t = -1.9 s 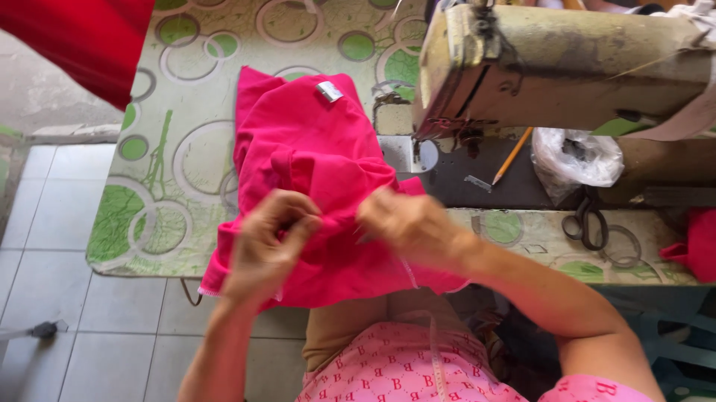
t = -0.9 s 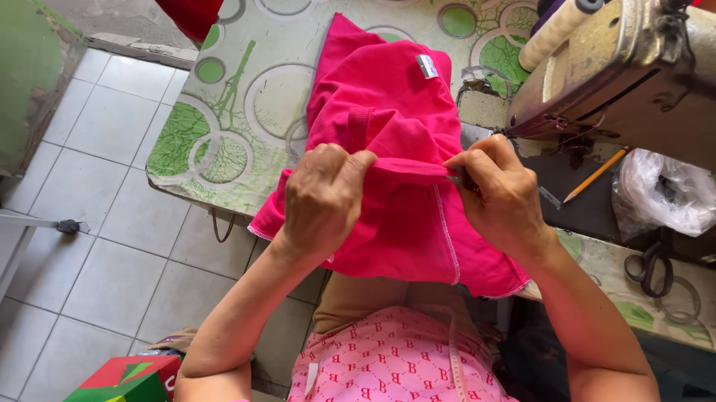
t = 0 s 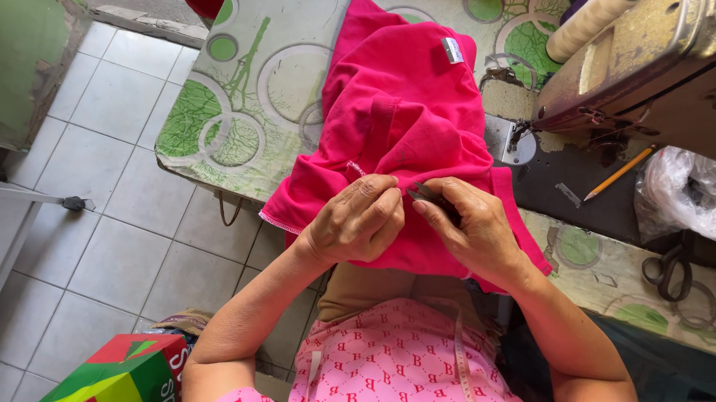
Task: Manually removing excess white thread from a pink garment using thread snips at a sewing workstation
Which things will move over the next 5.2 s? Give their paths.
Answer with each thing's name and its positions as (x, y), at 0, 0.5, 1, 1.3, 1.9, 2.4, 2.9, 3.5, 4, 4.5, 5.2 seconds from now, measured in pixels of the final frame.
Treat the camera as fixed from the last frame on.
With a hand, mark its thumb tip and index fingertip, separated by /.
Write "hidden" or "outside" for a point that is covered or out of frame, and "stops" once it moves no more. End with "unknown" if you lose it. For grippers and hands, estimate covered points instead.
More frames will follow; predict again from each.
pink garment: (403, 151) (403, 151) (404, 151) (403, 150) (403, 151) (398, 152) (404, 153) (419, 149) (426, 148) (423, 150) (431, 154)
thread snips: (431, 198) (431, 197) (428, 195) (429, 194) (445, 196) (475, 184) (463, 201) (477, 204) (514, 192) (513, 201) (496, 198)
left hand: (399, 212)/(403, 202) (399, 211)/(402, 203) (401, 215)/(405, 201) (400, 217)/(404, 203) (407, 218)/(408, 207) (413, 211)/(415, 201) (433, 216)/(425, 209) (436, 212)/(432, 207) (452, 208)/(447, 207) (458, 213)/(455, 206) (470, 219)/(464, 217)
right hand: (417, 202)/(417, 194) (417, 201)/(417, 193) (416, 198)/(416, 190) (417, 200)/(418, 192) (413, 191)/(416, 183) (455, 173)/(460, 170) (448, 191)/(445, 183) (463, 205)/(465, 200) (482, 194)/(486, 190) (479, 197)/(482, 174) (465, 192)/(467, 195)

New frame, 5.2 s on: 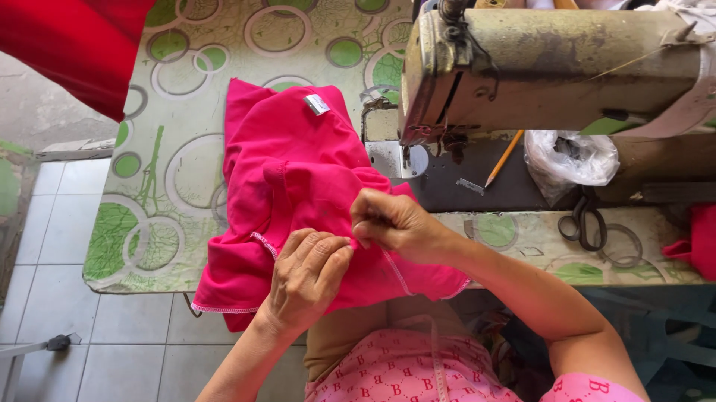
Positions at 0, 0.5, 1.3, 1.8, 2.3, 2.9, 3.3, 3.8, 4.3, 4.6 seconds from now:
thread snips: (380, 221) (387, 213) (369, 208) (355, 232) (355, 229) (355, 229) (369, 220) (363, 234) (391, 223) (384, 217)
left hand: (347, 253)/(350, 251) (294, 238)/(301, 223) (342, 231)/(337, 219) (327, 225)/(322, 211) (330, 228)/(325, 217) (329, 228)/(325, 219) (330, 232)/(325, 219) (330, 232)/(333, 221) (336, 227)/(337, 219) (326, 222)/(341, 225)
right hand: (352, 225)/(354, 228) (364, 216)/(372, 197) (356, 218)/(355, 199) (345, 237)/(342, 226) (346, 234)/(344, 222) (344, 235)/(344, 227) (353, 225)/(356, 214) (353, 237)/(351, 227) (364, 213)/(371, 214) (380, 219)/(381, 207)

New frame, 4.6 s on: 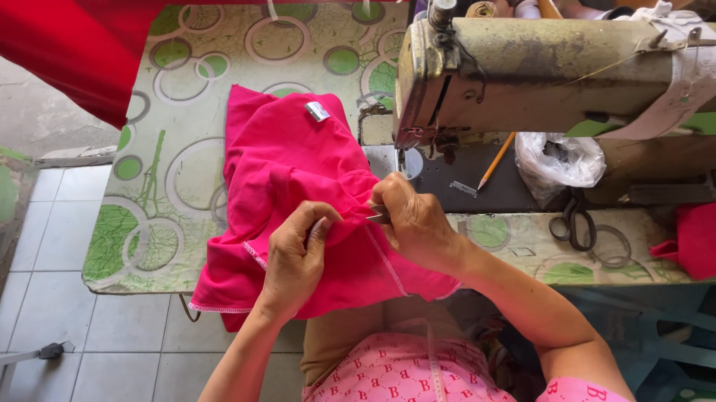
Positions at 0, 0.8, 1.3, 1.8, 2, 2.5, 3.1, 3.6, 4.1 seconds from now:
pink garment: (300, 210) (307, 208) (309, 213) (297, 221) (287, 226) (227, 212) (263, 229) (270, 227) (276, 222)
thread snips: (380, 214) (387, 212) (393, 186) (341, 167) (311, 187) (259, 196) (270, 169) (295, 169) (279, 194)
left hand: (325, 219)/(339, 221) (317, 227)/(321, 220) (367, 238)/(359, 230) (259, 240)/(257, 232) (187, 231)/(189, 223) (117, 184)/(109, 171) (170, 228)/(165, 227) (211, 223)/(215, 224) (221, 235)/(222, 225)
right hand: (377, 217)/(378, 205) (386, 212)/(382, 203) (382, 192)/(376, 176) (328, 169)/(315, 153) (308, 211)/(282, 181) (242, 213)/(267, 196) (257, 180)/(241, 177) (280, 179)/(266, 171) (273, 204)/(267, 194)

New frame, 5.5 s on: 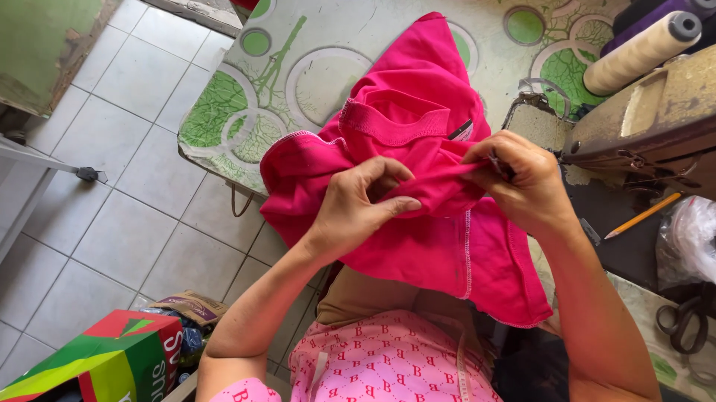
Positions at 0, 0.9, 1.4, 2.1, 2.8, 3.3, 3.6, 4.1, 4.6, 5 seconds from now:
thread snips: (500, 166) (441, 199) (441, 202) (499, 184) (492, 200) (519, 211) (449, 236) (495, 214) (455, 229) (479, 192)
left hand: (417, 206)/(411, 179) (413, 199)/(409, 211) (415, 200)/(411, 211) (418, 206)/(413, 217) (425, 212)/(419, 220) (423, 211)/(431, 212) (418, 231)/(422, 232) (403, 223)/(395, 213) (390, 222)/(396, 222) (415, 210)/(418, 214)
right hand: (462, 170)/(465, 164) (428, 206)/(431, 197) (428, 208)/(432, 198) (473, 174)/(480, 178) (472, 194)/(476, 191) (483, 215)/(484, 213) (439, 236)/(440, 232) (470, 208)/(474, 161) (435, 223)/(429, 218) (451, 189)/(459, 168)

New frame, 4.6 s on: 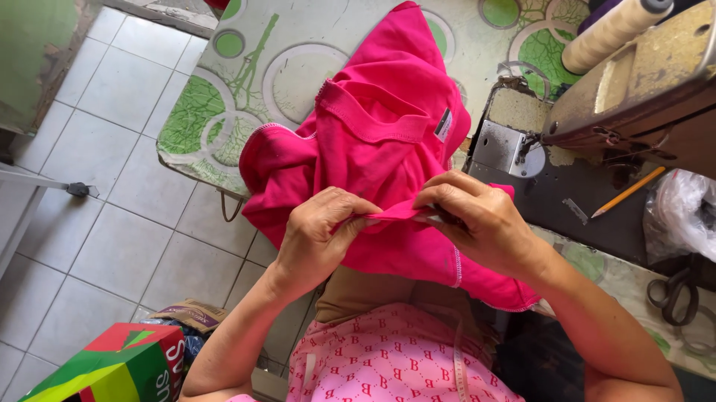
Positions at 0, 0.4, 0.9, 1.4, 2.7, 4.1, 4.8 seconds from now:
thread snips: (439, 217) (462, 178) (420, 202) (420, 204) (449, 207) (459, 229) (446, 218)
left hand: (373, 214)/(379, 214) (398, 201)/(402, 205) (390, 194)/(396, 182) (388, 194)/(392, 180) (394, 205)/(393, 192) (367, 202)/(371, 212) (387, 220)/(388, 222)
right hand: (418, 213)/(413, 208) (434, 178)/(440, 156) (407, 209)/(407, 198) (408, 208)/(408, 201) (430, 194)/(431, 194) (446, 219)/(442, 208) (435, 209)/(426, 190)

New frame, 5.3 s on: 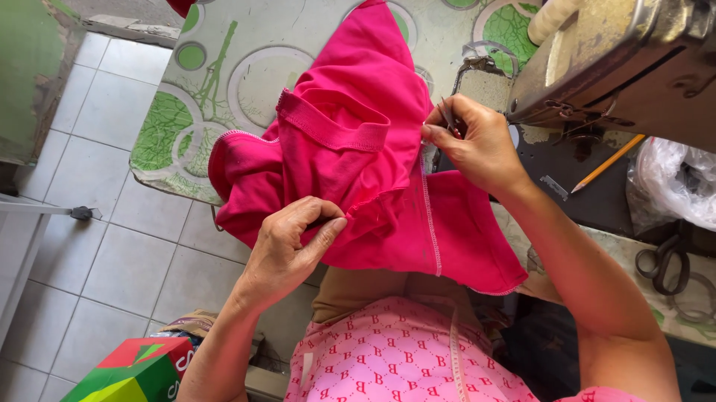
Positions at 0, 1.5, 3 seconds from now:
thread snips: (451, 121) (471, 126) (477, 126)
right hand: (422, 129)/(431, 126) (441, 141)/(448, 115) (451, 124)/(451, 109)

